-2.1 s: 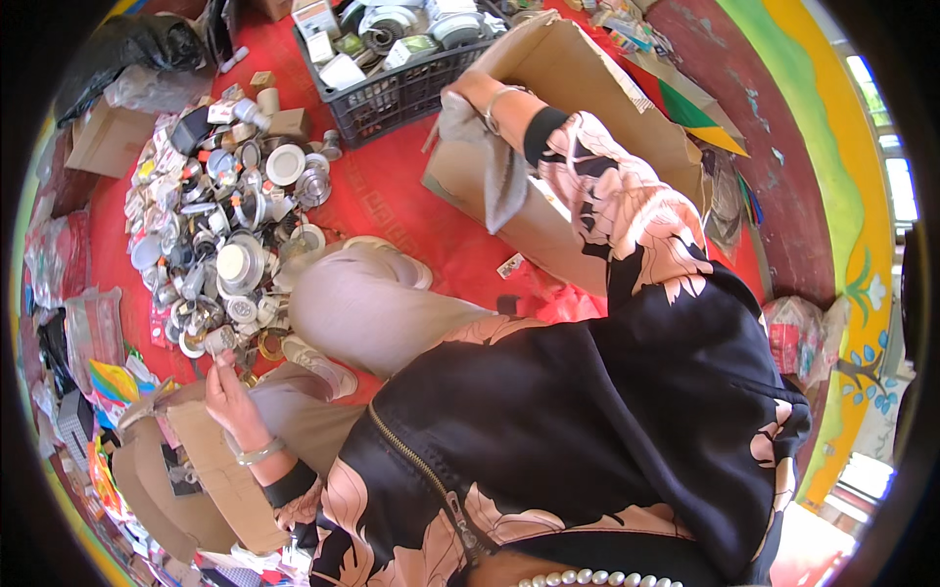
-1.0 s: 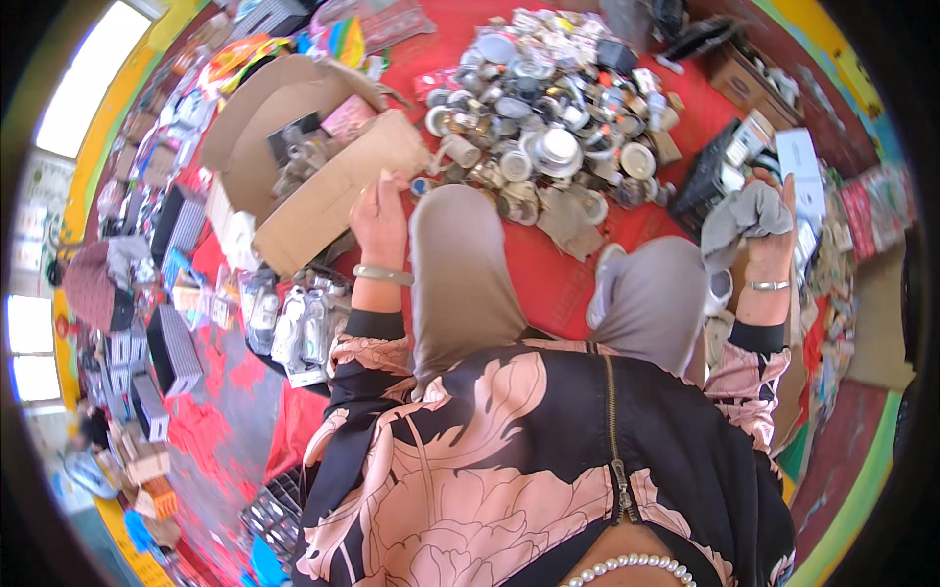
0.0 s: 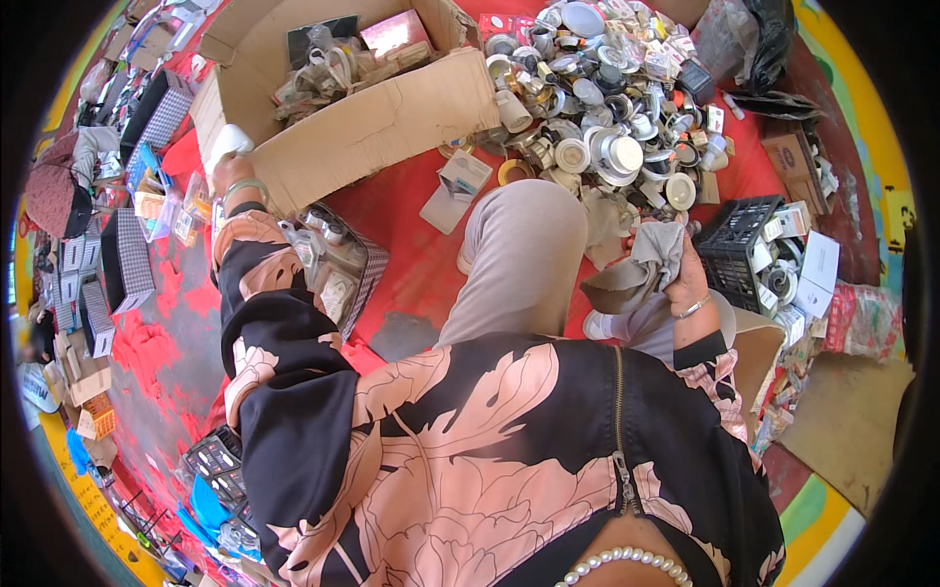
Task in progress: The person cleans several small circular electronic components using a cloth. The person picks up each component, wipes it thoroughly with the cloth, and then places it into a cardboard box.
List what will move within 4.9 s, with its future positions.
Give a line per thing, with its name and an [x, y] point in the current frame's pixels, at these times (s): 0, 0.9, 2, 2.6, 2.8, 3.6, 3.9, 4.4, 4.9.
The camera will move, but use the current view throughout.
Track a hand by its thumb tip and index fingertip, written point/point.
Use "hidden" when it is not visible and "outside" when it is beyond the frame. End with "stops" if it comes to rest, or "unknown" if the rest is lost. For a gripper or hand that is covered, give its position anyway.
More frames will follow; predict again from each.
grey cloth: [640, 267] [723, 340] [740, 394] [692, 372] [666, 348] stops
white wipe: [228, 144] [386, 225] [577, 306] [596, 314] [671, 325] [779, 279] [787, 259] [784, 290] [764, 296]
round silver and white downlight: [618, 154] [618, 154] [618, 154] [618, 154] [618, 154] [621, 158] [613, 156] [639, 109] [638, 14]
left hand: [243, 148]/[235, 154] [332, 157]/[346, 162] [498, 182]/[503, 188] [493, 205]/[498, 190] [587, 189]/[587, 170] [627, 179]/[624, 141] [618, 172]/[624, 136] [649, 123]/[633, 79] [629, 22]/[653, 22]
right hand: [679, 222]/[652, 221] [744, 328]/[731, 301] [777, 362]/[772, 349] [713, 390]/[711, 380] [754, 397]/[765, 385] [749, 261]/[726, 242] [750, 260]/[730, 240] [754, 259]/[736, 239] [748, 252]/[735, 235]

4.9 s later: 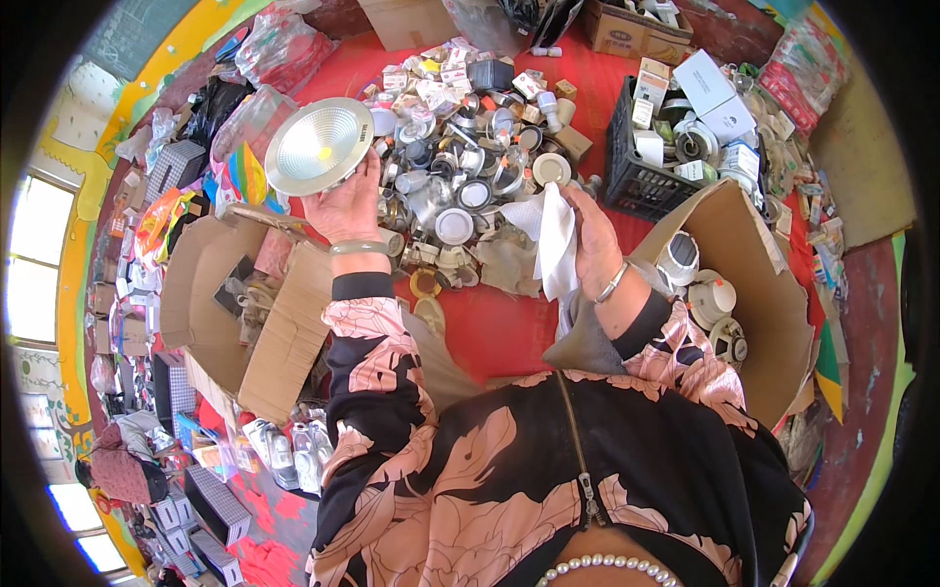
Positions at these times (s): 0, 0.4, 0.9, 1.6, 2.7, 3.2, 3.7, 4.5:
white wipe: [548, 238] [558, 213] [452, 104] [453, 110] [417, 178] [436, 146] [450, 155] [526, 145]
round silver and white downlight: [319, 147] [362, 169] [433, 174] [438, 167] [396, 162] [399, 168] [412, 148] [429, 152]
left hand: [304, 175]/[325, 143] [329, 181]/[352, 150] [393, 163]/[428, 134] [392, 159]/[425, 137] [367, 172]/[392, 152] [368, 170]/[397, 149] [381, 162]/[425, 153] [378, 162]/[407, 138]
right hand: [570, 188]/[548, 189] [579, 175]/[564, 166] [440, 153]/[442, 107] [455, 153]/[464, 110] [427, 216]/[420, 170] [436, 186]/[432, 147] [463, 163]/[458, 134] [539, 106]/[529, 110]

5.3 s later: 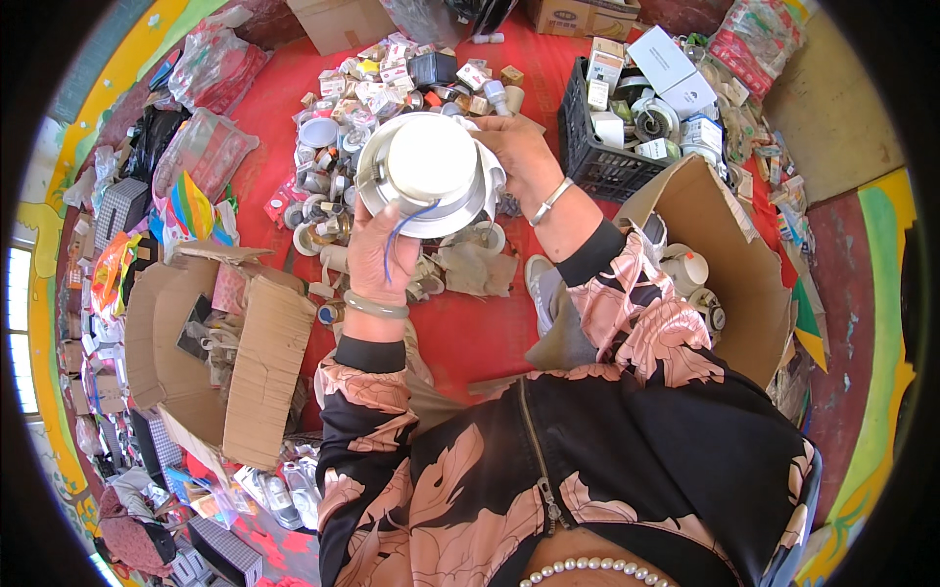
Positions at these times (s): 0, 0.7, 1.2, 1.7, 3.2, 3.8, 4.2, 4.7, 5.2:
white wipe: [491, 164] [502, 204] [495, 202] [497, 216] [483, 184] [467, 187] [479, 188] [473, 191] [511, 104]
round silver and white downlight: [427, 172] [469, 252] [465, 246] [463, 260] [439, 227] [396, 208] [439, 228] [403, 208] [370, 185]
left hand: [386, 200]/[384, 166] [432, 254]/[442, 205] [428, 224]/[434, 202] [421, 219]/[437, 230] [376, 195]/[401, 194] [320, 198]/[349, 172] [372, 194]/[401, 194] [330, 193]/[357, 172] [303, 195]/[323, 167]
right hand: [463, 132]/[457, 130] [459, 192]/[447, 182] [438, 187]/[438, 178] [444, 206]/[445, 200] [445, 164]/[445, 167] [440, 142]/[438, 148] [438, 169]/[439, 169] [432, 157]/[430, 161] [527, 80]/[513, 81]

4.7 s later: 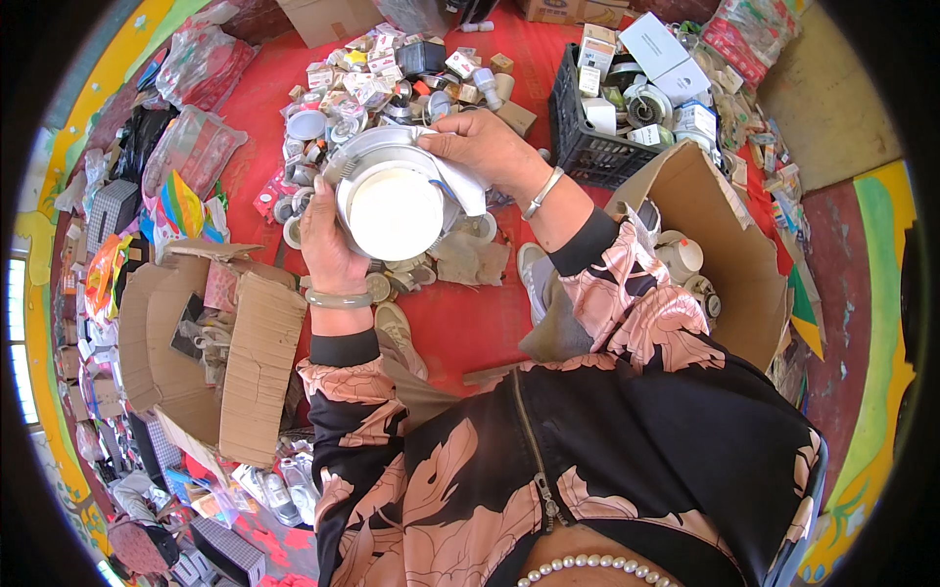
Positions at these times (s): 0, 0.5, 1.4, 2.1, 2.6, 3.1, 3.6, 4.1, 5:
white wipe: [461, 179] [499, 90] [402, 152] [406, 117] [418, 140] [395, 151] [371, 160] [377, 150] [458, 88]
round silver and white downlight: [389, 198] [356, 175] [389, 191] [384, 180] [386, 182] [366, 189] [354, 188] [356, 187] [347, 176]
left hand: [315, 185]/[342, 163] [288, 188]/[308, 159] [345, 183]/[374, 195] [330, 179]/[353, 183] [326, 183]/[348, 179] [324, 204]/[339, 184] [312, 199]/[335, 174] [317, 192]/[336, 174] [309, 195]/[322, 174]
right hand: [418, 145]/[416, 149] [514, 64]/[500, 66] [405, 164]/[410, 146] [439, 129]/[433, 117] [433, 143]/[415, 141] [407, 180]/[390, 161] [383, 229]/[353, 207] [379, 215]/[355, 180] [498, 76]/[492, 60]

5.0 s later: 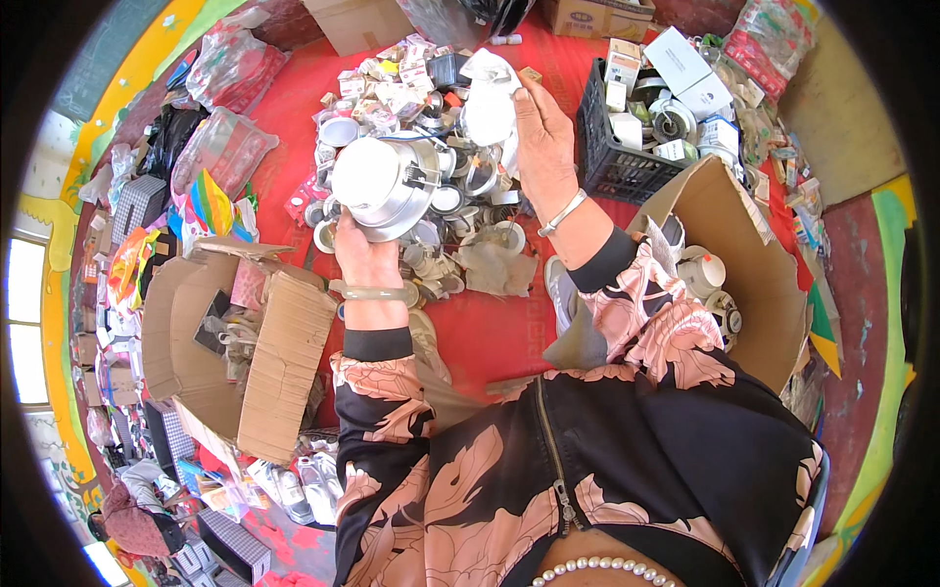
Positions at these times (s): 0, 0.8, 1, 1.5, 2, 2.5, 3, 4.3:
white wipe: [491, 103] [435, 147] [449, 137] [440, 159] [380, 211] [433, 173] [474, 152] [491, 193]
round silver and white downlight: [382, 183] [402, 189] [422, 191] [397, 190] [403, 175] [377, 184] [366, 182] [476, 254]
left hand: [344, 201]/[357, 181] [358, 191]/[370, 172] [374, 188]/[391, 171] [348, 195]/[364, 177] [357, 202]/[376, 184] [332, 203]/[348, 185] [328, 200]/[340, 179] [427, 203]/[448, 210]
right hand: [529, 92]/[522, 76] [469, 147]/[451, 142] [473, 140]/[459, 130] [456, 177]/[439, 167] [418, 235]/[392, 222] [432, 223]/[421, 211] [482, 148]/[465, 137] [484, 190]/[467, 186]

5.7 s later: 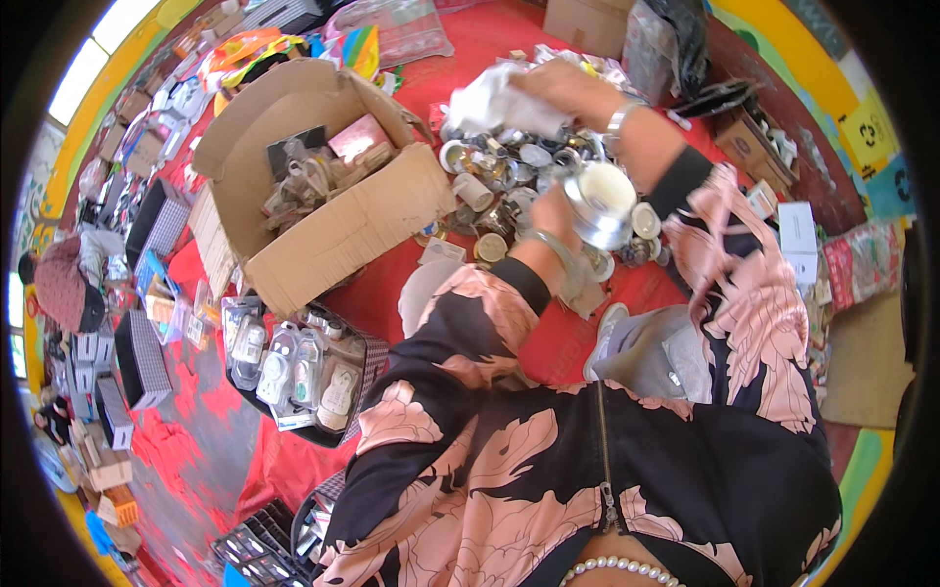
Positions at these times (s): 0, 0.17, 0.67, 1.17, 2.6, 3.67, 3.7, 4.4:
grey cloth: [658, 360] [658, 360] [658, 360] [658, 360] [675, 391] [678, 401] [679, 397] [667, 393]
white wipe: [496, 103] [442, 130] [381, 189] [399, 191] stops
round silver and white downlight: [599, 203] [608, 254] [633, 217] [605, 172] [663, 338] [650, 443] [649, 441] [637, 355]
left hand: [552, 183]/[567, 181] [577, 208]/[590, 207] [581, 217]/[593, 217] [560, 153]/[578, 147] [620, 312]/[655, 290] [668, 383]/[656, 397] [665, 378]/[656, 393] [606, 314]/[628, 300]
right hand: [504, 80]/[534, 105] [428, 103]/[456, 110] [374, 208]/[382, 182] [702, 163]/[692, 136] [728, 350]/[718, 339] [697, 391]/[702, 393] [698, 388]/[701, 390] [699, 359]/[679, 346]

